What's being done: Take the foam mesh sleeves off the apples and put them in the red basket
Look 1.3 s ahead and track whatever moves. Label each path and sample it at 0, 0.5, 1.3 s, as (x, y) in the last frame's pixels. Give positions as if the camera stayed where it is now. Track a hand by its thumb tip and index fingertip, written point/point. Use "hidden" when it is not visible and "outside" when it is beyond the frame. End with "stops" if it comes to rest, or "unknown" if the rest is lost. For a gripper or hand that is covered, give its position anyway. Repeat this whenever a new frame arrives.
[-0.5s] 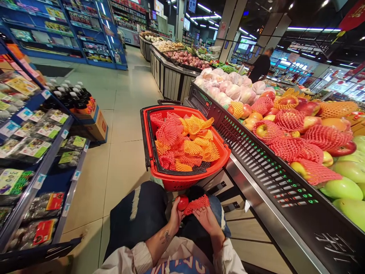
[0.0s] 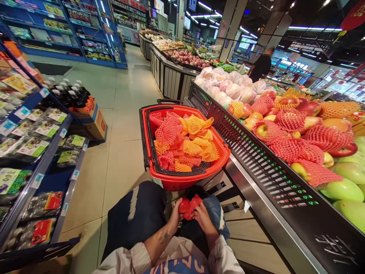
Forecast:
red foam mesh sleeve: (193, 207) (191, 210) (185, 210)
right hand: (192, 206)/(192, 201) (187, 216)/(191, 200) (195, 205)/(192, 199)

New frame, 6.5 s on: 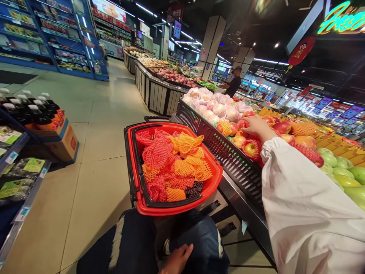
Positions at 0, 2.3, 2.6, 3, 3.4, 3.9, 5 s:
red-orange fruit: (239, 141) (225, 205) (193, 251) (184, 243) (183, 242) (180, 242) (177, 240)
orange foam mesh sleeve: hidden hidden hidden hidden (200, 173) (196, 246) (191, 240)
right hand: (241, 129)/(242, 121) (218, 221)/(222, 192) (191, 272)/(189, 246) outside/(187, 247) (195, 169)/(194, 166) (205, 240)/(210, 235) (193, 231)/(192, 223)

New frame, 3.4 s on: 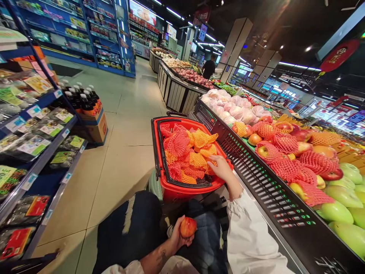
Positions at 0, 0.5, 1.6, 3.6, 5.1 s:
red-orange fruit: (188, 227) (185, 226) (183, 224) (181, 214) (178, 215)
orange foam mesh sleeve: (212, 167) (200, 230) (196, 226) hidden (194, 217)
left hand: (184, 213)/(196, 230) (183, 214)/(193, 225) (180, 213)/(188, 219) (189, 214)/(182, 206) (176, 209)/(177, 208)
right hand: (208, 162)/(207, 160) (209, 226)/(214, 224) (199, 219)/(198, 212) unknown

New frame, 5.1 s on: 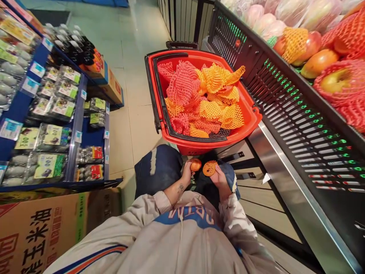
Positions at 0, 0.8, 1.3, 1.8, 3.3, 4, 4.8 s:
red-orange fruit: (195, 165) (202, 169) (204, 170) (203, 171) (208, 166) (202, 166) (205, 170)
orange foam mesh sleeve: (210, 168) (207, 172) (205, 170) (204, 172) (208, 166) (202, 166) (205, 170)
left hand: (193, 161)/(193, 160) (205, 166)/(204, 165) (203, 166)/(202, 166) unknown
right hand: (214, 166)/(212, 163) (207, 168)/(207, 166) (211, 165)/(205, 164) (204, 170)/(204, 165) (213, 164)/(209, 161) (211, 164)/(208, 162) (211, 164)/(208, 164)

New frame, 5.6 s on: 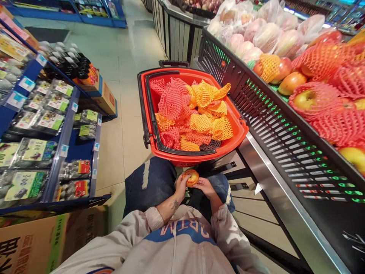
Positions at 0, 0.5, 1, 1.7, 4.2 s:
red-orange fruit: (190, 178) (197, 182) (313, 161) (285, 86) (283, 88)
orange foam mesh sleeve: (190, 178) (197, 182) (307, 159) (283, 84) (283, 88)
red-yellow fruit: (292, 83) (292, 83) (292, 83) hidden outside
left hand: (190, 174)/(189, 174) (198, 177)/(195, 180) (196, 174)/(199, 183) (196, 175)/(200, 184) (197, 176)/(202, 186)
right hand: (192, 186)/(194, 182) (191, 190)/(196, 175) (281, 162)/(340, 154) (273, 92)/(300, 79) outside

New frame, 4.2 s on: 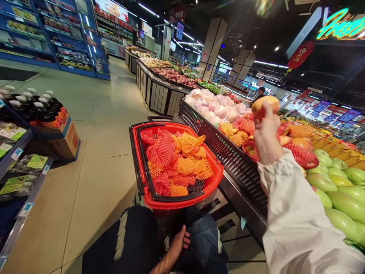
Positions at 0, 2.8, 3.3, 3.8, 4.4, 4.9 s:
small red fruit: (246, 126) (236, 127) stops
red foam mesh sleeve: (246, 126) (236, 127) stops
red-yellow fruit: (265, 106) (191, 233) stops
left hand: (184, 223)/(189, 237) (188, 230)/(193, 238) (188, 231)/(192, 239) unknown
right hand: (266, 106)/(269, 107) (241, 115)/(240, 118) (237, 126)/(236, 124) (235, 120)/(240, 120) (231, 130)/(239, 125) (233, 126)/(240, 118)

